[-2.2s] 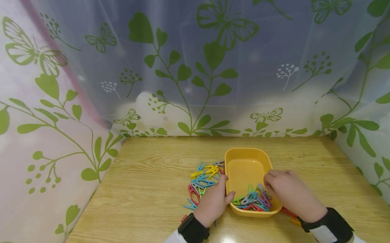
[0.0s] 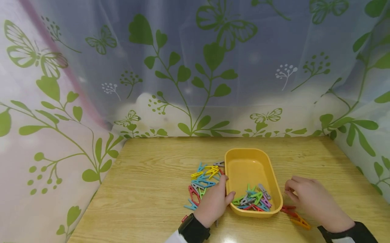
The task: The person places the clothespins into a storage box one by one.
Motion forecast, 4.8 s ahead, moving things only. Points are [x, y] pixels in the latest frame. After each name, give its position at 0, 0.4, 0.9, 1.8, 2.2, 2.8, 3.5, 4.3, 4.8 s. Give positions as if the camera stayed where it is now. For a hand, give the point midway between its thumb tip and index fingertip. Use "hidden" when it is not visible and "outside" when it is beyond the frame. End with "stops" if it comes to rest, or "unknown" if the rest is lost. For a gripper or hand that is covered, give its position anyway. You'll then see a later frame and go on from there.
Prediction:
red clothespin: [288, 211] [288, 211] [289, 210] [290, 181] [276, 177] [255, 186] [250, 192] stops
right hand: [280, 191] [287, 200] [288, 203] [294, 181] [281, 176] [260, 184] [255, 189] stops

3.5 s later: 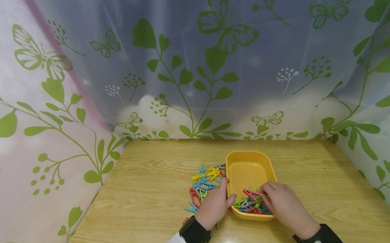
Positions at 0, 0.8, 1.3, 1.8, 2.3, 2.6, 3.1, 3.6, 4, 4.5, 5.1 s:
orange clothespin: [302, 225] [302, 225] [302, 225] [302, 225] [302, 225] [302, 225] [302, 225] [302, 226] [302, 224] [298, 201] [275, 192]
right hand: [256, 192] [256, 194] [256, 194] [256, 193] [273, 185] [285, 196] [289, 208] [291, 210] [292, 208] [290, 194] [267, 186]

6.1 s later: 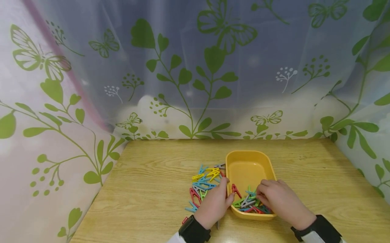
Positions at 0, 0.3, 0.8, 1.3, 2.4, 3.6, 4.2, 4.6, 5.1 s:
yellow clothespin: [198, 177] [198, 177] [198, 177] [198, 177] [198, 177] [198, 177] [196, 174] [207, 169] [236, 188]
left hand: [231, 184] [230, 184] [230, 184] [231, 184] [221, 176] [195, 176] [193, 172] [203, 169] [231, 185]
right hand: [254, 194] [254, 189] [261, 162] [262, 161] [266, 163] [267, 163] unknown

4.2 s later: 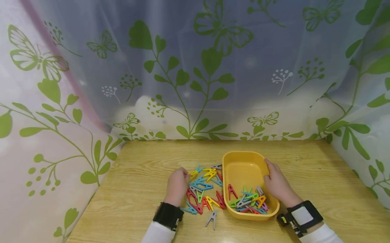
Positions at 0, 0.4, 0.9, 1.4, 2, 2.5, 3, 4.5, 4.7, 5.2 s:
yellow clothespin: [193, 175] [204, 169] [233, 188] [233, 198] stops
left hand: [189, 173] [200, 170] [227, 185] [232, 192] [215, 181] [207, 190] [198, 188] [195, 190] stops

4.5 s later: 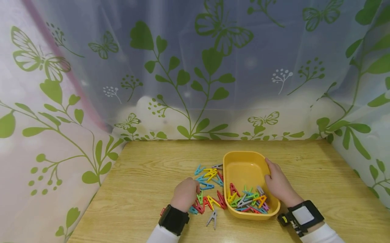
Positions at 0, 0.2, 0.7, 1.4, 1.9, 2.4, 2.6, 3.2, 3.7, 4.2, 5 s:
green clothespin: [200, 197] [200, 197] [199, 197] [203, 183] [226, 191] [236, 200] stops
left hand: [196, 190] [196, 190] [196, 190] [201, 179] [221, 185] [231, 194] [231, 195] [227, 192] [200, 183] [196, 186] [200, 189]

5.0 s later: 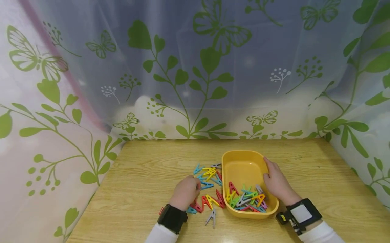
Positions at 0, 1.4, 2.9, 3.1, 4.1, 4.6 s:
gray clothespin: [199, 189] [230, 194] [232, 201] stops
left hand: [199, 188] [229, 189] [206, 182] [200, 180] [188, 196] [186, 194]

